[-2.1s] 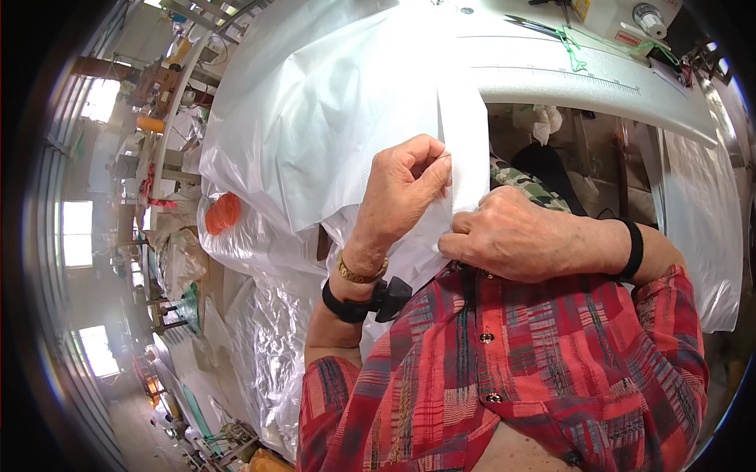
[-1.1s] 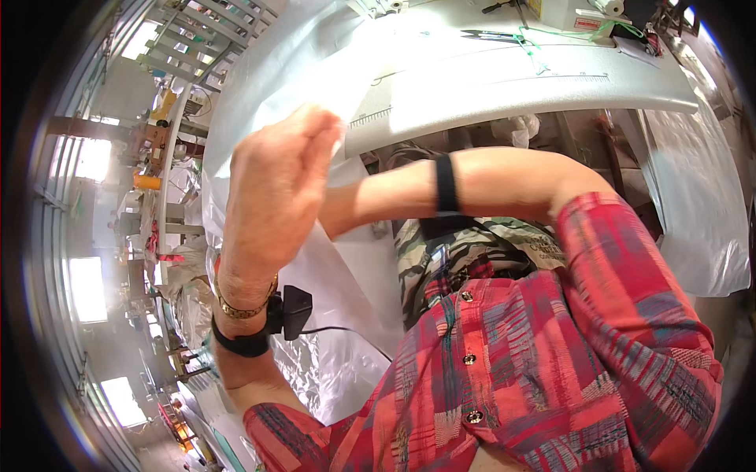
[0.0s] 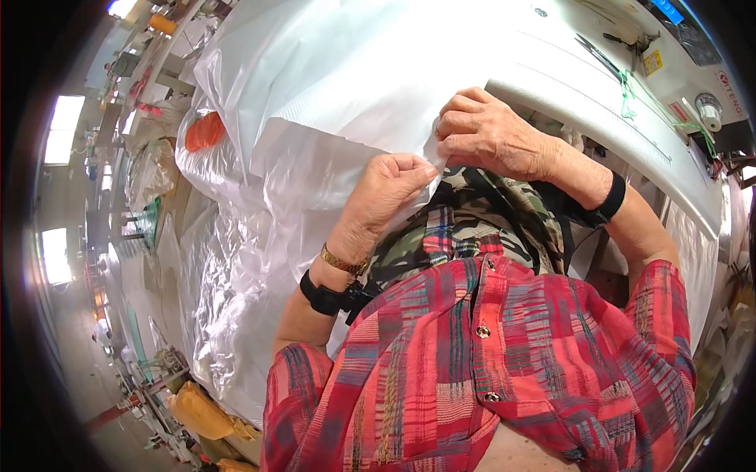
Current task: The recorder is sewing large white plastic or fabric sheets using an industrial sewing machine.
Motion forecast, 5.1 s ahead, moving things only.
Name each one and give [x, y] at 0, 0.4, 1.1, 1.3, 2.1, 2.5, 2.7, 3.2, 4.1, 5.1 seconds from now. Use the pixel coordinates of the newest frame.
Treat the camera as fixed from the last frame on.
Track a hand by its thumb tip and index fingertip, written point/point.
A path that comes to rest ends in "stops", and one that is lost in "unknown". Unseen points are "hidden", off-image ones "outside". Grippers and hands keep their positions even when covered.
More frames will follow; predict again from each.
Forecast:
large white plastic sheet: [348, 88] [350, 83] [338, 67] [343, 65] [367, 45] [367, 21] [370, 9] [361, 10] [367, 3] [329, 14]
left hand: [435, 169]/[435, 178] [444, 170]/[443, 124] [439, 133]/[444, 123] [435, 132]/[442, 130] [466, 159]/[456, 162] [484, 96]/[475, 97] [499, 67]/[488, 67] [498, 35]/[488, 39] [499, 25]/[496, 23] [506, 28]/[504, 31]
right hand: [454, 165]/[448, 152] [449, 168]/[447, 154] [465, 92]/[473, 73] [475, 76]/[485, 57] [490, 40]/[511, 26] [488, 41]/[506, 25] [494, 32]/[505, 26] [515, 25]/[508, 25] [513, 30]/[507, 28] [514, 33]/[511, 24]

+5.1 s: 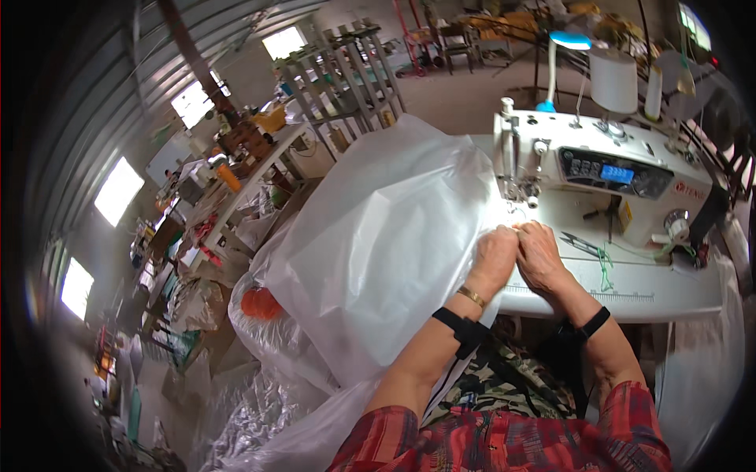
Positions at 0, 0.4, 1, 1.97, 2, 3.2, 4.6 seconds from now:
large white plastic sheet: [378, 242] [393, 257] [390, 247] [395, 310] [401, 311] [393, 301] [406, 308]
left hand: [509, 241]/[508, 243] [410, 206]/[420, 199] [383, 213]/[372, 214] [367, 363]/[363, 365] [381, 374]/[376, 376] [379, 315]/[382, 280] [381, 306]/[386, 275]
right hand: [515, 244]/[513, 234] [528, 242]/[526, 228] [533, 245]/[530, 228] [530, 222]/[529, 218] [532, 222]/[530, 218] [473, 370]/[451, 349] [474, 344]/[465, 319]

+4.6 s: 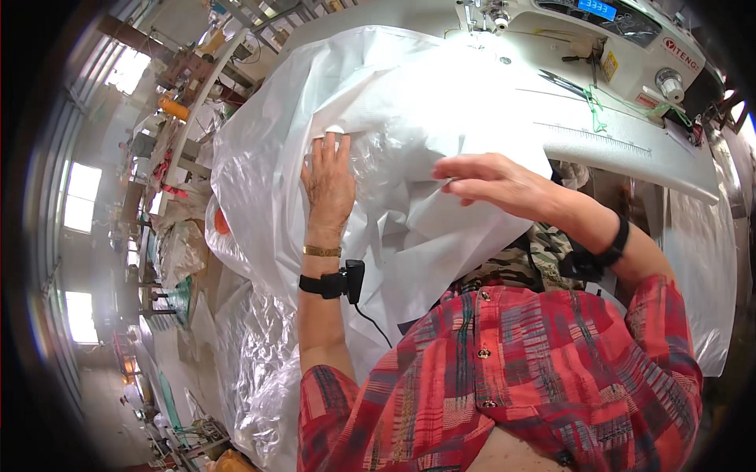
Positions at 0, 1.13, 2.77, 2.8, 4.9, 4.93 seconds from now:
large white plastic sheet: [372, 171] [314, 186] [350, 137] [350, 136] [325, 126] [326, 126]
left hand: [345, 175]/[343, 138] [426, 212]/[424, 209] [343, 20]/[333, 14] [343, 18]/[333, 13] [393, 97]/[375, 74] [391, 102]/[374, 79]
right hand: [453, 189]/[438, 165] [213, 30]/[172, 67] [529, 174]/[534, 181] [527, 172]/[532, 178] [460, 198]/[455, 197] [462, 198]/[457, 197]

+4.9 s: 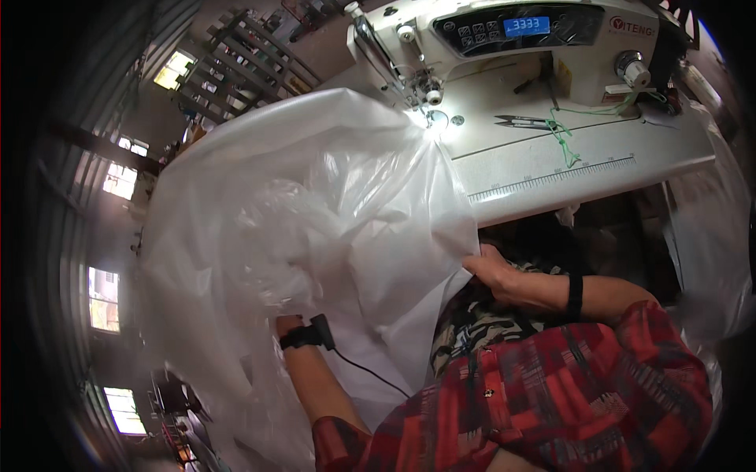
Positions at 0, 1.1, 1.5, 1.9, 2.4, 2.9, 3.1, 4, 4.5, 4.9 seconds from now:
large white plastic sheet: [313, 236] [335, 267] [341, 280] [344, 283] [345, 272] [335, 274] [339, 270] [368, 252] [346, 275] [333, 274]
left hand: [364, 198]/[342, 176] [328, 355]/[303, 344] [330, 410]/[337, 407] [366, 383]/[356, 372] [416, 305]/[406, 305] [381, 302]/[378, 313] [370, 297]/[367, 312] [326, 274]/[320, 290] [294, 287]/[267, 276] [268, 284]/[254, 275]
right hand: [461, 265]/[458, 262] [414, 150]/[412, 157] [424, 331]/[423, 343] [448, 290]/[445, 291] [448, 276]/[441, 268] [413, 220]/[406, 226] [427, 268]/[423, 275] [501, 298]/[504, 316] [506, 281]/[512, 274] [442, 246]/[424, 237]

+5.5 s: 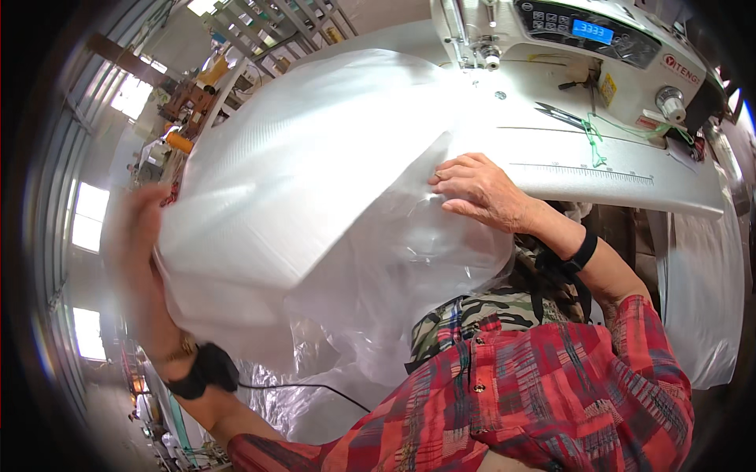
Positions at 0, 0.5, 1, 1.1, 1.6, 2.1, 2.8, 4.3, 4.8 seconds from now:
large white plastic sheet: [337, 195] [362, 198] [359, 183] [359, 182] [371, 204] [362, 206] [362, 194] [370, 201] [372, 196]
left hand: [154, 211]/[161, 204] [326, 341]/[337, 332] [414, 228]/[411, 202] [407, 213]/[405, 197] [397, 136]/[385, 150] [447, 135]/[433, 146] [454, 210]/[447, 213] [448, 238]/[447, 245] [450, 223]/[439, 240]
right hand: [447, 208]/[439, 191] [415, 249]/[411, 267] [392, 294]/[389, 278] [405, 291]/[395, 271] [469, 100]/[472, 93] [476, 95]/[478, 93] [450, 254]/[448, 220] [453, 261]/[462, 255] [443, 285]/[452, 277]

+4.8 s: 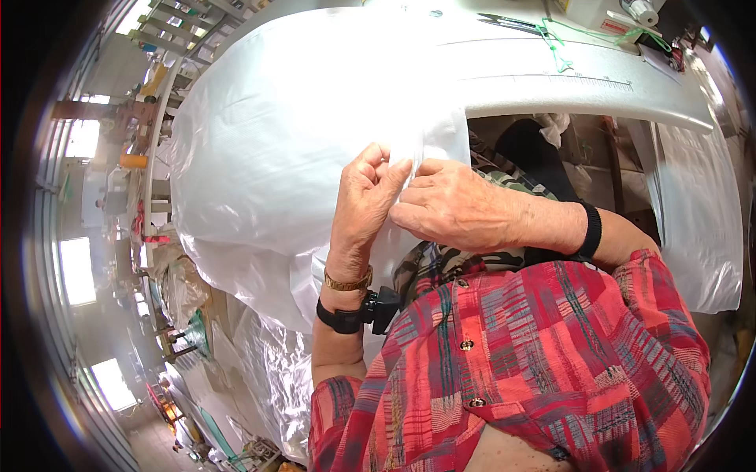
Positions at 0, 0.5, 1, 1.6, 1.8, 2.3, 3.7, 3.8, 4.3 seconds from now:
large white plastic sheet: [307, 147] [302, 147] [292, 153] [285, 156] [286, 149] [269, 126] [278, 164] stops
left hand: [402, 157]/[393, 178] [403, 151]/[397, 172] [405, 156]/[402, 169] [407, 158]/[401, 176] [388, 169]/[377, 181] [335, 147]/[340, 145] [362, 181]/[367, 176] [367, 184]/[369, 168] [379, 198]/[376, 154]
right hand: [406, 228]/[415, 218] [463, 165]/[482, 163] [452, 177]/[450, 181] [413, 203]/[423, 193] [421, 155]/[424, 158] [311, 201]/[303, 193] [409, 33]/[410, 32] [411, 32]/[410, 30] [401, 34]/[403, 32]

